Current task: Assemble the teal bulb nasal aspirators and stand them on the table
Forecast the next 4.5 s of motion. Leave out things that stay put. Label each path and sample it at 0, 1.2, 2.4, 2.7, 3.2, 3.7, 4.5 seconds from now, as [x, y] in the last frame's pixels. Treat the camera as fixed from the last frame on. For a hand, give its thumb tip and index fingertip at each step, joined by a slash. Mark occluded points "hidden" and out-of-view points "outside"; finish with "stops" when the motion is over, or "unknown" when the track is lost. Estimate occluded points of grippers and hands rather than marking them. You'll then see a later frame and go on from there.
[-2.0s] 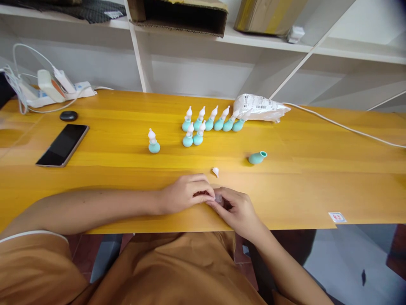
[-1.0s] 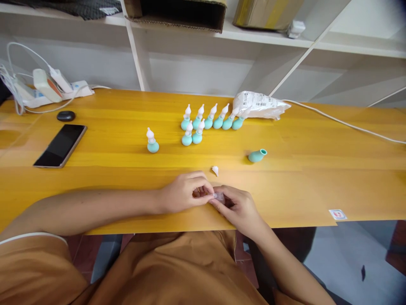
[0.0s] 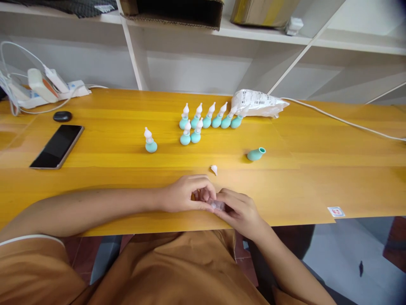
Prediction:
clear plastic aspirator chamber: [218, 206] [219, 209] [222, 214] [221, 204] [218, 200] stops
left hand: [217, 212]/[212, 202] [217, 219]/[211, 199] [216, 231]/[212, 204] [220, 211]/[213, 200] [221, 212]/[214, 196] [217, 204]/[213, 196] [217, 204]/[213, 194]
right hand: [211, 207]/[209, 203] [213, 211]/[207, 204] [216, 214]/[211, 208] [216, 206]/[210, 199] [215, 201]/[206, 194] stops

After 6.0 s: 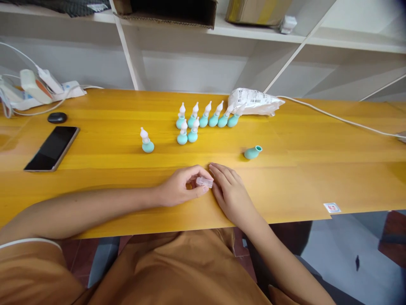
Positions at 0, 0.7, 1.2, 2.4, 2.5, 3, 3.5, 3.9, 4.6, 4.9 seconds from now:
clear plastic aspirator chamber: [204, 182] [203, 181] [202, 187] [203, 190] [202, 190] [202, 193] [203, 188] [204, 194] [203, 198] [203, 189]
white nozzle tip: hidden [223, 181] [213, 191] [210, 191] [210, 191] [209, 197] [212, 193] [210, 196] [208, 200] [210, 193]
left hand: [210, 188]/[210, 183] [211, 184]/[207, 181] [214, 197]/[206, 188] [211, 194]/[201, 192] [210, 194]/[199, 192] [209, 201]/[200, 198] [211, 194]/[199, 194] [209, 199]/[199, 198] [207, 205]/[198, 200] [211, 196]/[204, 193]
right hand: [212, 182]/[206, 165] [222, 188]/[221, 176] [217, 193]/[213, 186] [211, 194]/[210, 194] [211, 194]/[210, 195] [213, 198]/[216, 207] [210, 197]/[209, 197] [212, 198]/[215, 206] [208, 205]/[210, 211] [209, 198]/[213, 207]

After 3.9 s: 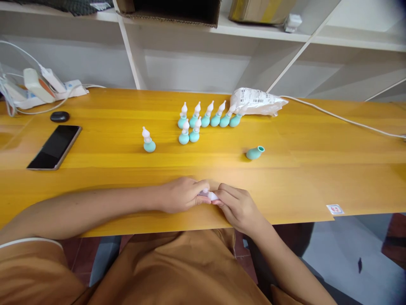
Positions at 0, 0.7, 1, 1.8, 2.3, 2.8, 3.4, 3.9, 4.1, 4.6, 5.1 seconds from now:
clear plastic aspirator chamber: [206, 194] [205, 198] [205, 189] [203, 188] [203, 190] [204, 189] [211, 188] [211, 190] [211, 191] [207, 182] [207, 183]
white nozzle tip: [213, 197] [210, 201] [212, 193] [209, 192] [208, 193] [206, 189] [203, 189] [203, 191] [203, 192] [199, 183] [198, 183]
teal rubber bulb: [254, 153] [254, 153] [254, 153] [254, 153] [239, 170] [226, 180] [225, 179] [232, 181] [230, 182] [228, 187] [224, 188]
left hand: [211, 199]/[201, 198] [209, 205]/[200, 200] [213, 196]/[206, 193] [215, 200]/[206, 191] [214, 201]/[205, 192] [214, 202]/[207, 191] [214, 199]/[209, 192] [215, 200]/[206, 195] [213, 200]/[209, 193] [211, 190]/[210, 185] [211, 188]/[211, 183]
right hand: [215, 198]/[217, 207] [210, 205]/[212, 212] [211, 198]/[215, 207] [250, 169]/[263, 143] [242, 171]/[239, 167] [221, 183]/[225, 175] [222, 185]/[224, 175] [230, 183]/[227, 173] [226, 186]/[233, 176] [232, 193]/[229, 179] [228, 193]/[224, 179]

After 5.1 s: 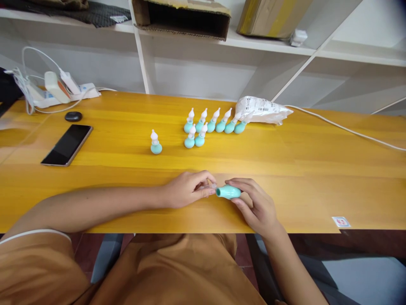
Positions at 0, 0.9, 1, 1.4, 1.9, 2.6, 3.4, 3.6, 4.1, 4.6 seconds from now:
clear plastic aspirator chamber: [211, 186] [211, 189] [211, 189] [211, 191] [210, 192] [209, 194] stops
teal rubber bulb: [229, 192] [228, 191] [228, 191] [227, 191] [226, 193] [226, 198] stops
left hand: [216, 192]/[215, 187] [215, 195]/[213, 191] [215, 196]/[214, 189] [214, 197]/[212, 193] [213, 199]/[211, 194] [212, 200]/[208, 197] [212, 198]/[207, 198] [213, 198]/[207, 197] [213, 201]/[208, 197] [212, 203]/[209, 197]
right hand: [232, 198]/[228, 184] [228, 197]/[227, 184] [229, 197]/[228, 185] [229, 196]/[227, 186] [230, 199]/[227, 191] [227, 204]/[226, 193] [224, 205]/[224, 194] [223, 205]/[225, 193] [225, 200]/[226, 198] [223, 206]/[223, 195]

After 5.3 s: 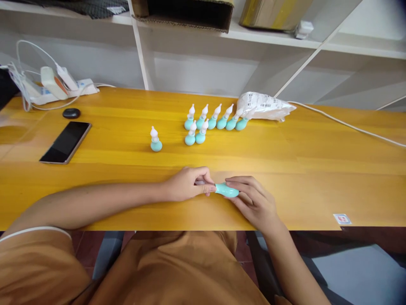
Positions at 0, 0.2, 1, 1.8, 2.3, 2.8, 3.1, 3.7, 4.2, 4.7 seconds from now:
clear plastic aspirator chamber: [209, 186] [209, 191] [211, 186] [209, 191] [210, 187] [211, 189] [211, 187] [210, 187] [212, 191] [213, 194]
white nozzle tip: [200, 183] [200, 187] [201, 183] [201, 188] [200, 184] [202, 185] [202, 182] [202, 182] [204, 187] [204, 190]
teal rubber bulb: [227, 191] [226, 196] [227, 190] [226, 195] [227, 192] [227, 197] [227, 196] [226, 194] [227, 195] [228, 199]
left hand: [218, 190]/[209, 188] [217, 196]/[207, 193] [216, 192]/[211, 186] [213, 198]/[206, 194] [214, 194]/[209, 188] [218, 200]/[210, 191] [219, 198]/[210, 188] [214, 192]/[213, 187] [217, 196]/[214, 193] [219, 200]/[211, 196]
right hand: [229, 195]/[227, 183] [228, 199]/[223, 187] [227, 193]/[228, 181] [227, 200]/[222, 191] [224, 199]/[226, 186] [230, 198]/[226, 197] [230, 197]/[228, 194] [223, 199]/[224, 185] [223, 200]/[224, 188] [221, 201]/[217, 191]

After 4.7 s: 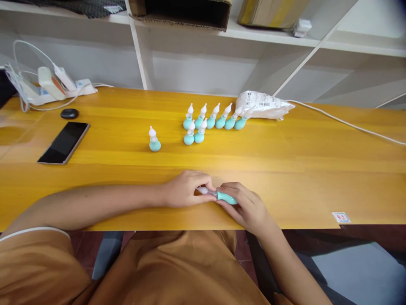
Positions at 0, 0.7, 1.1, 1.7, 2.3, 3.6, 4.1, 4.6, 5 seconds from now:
clear plastic aspirator chamber: [212, 193] [215, 200] [211, 197] [207, 193] [212, 189] [183, 165] [181, 168] stops
white nozzle tip: [203, 190] [204, 194] [204, 197] [200, 193] [205, 187] [189, 163] [188, 166] stops
teal rubber bulb: [226, 198] [226, 202] [225, 198] [224, 194] [222, 191] [174, 168] [173, 171] stops
left hand: [218, 200]/[210, 195] [214, 205]/[207, 209] [216, 201]/[216, 198] [213, 197]/[211, 193] [213, 196]/[211, 190] [178, 172]/[184, 167] [179, 174]/[183, 171] [186, 174]/[187, 171] [186, 174]/[186, 173]
right hand: [219, 201]/[216, 190] [217, 205]/[216, 198] [217, 202]/[214, 197] [220, 200]/[217, 189] [219, 195]/[222, 187] [192, 160]/[195, 172] [192, 163]/[198, 175] [193, 167]/[197, 178] [193, 168]/[195, 179]

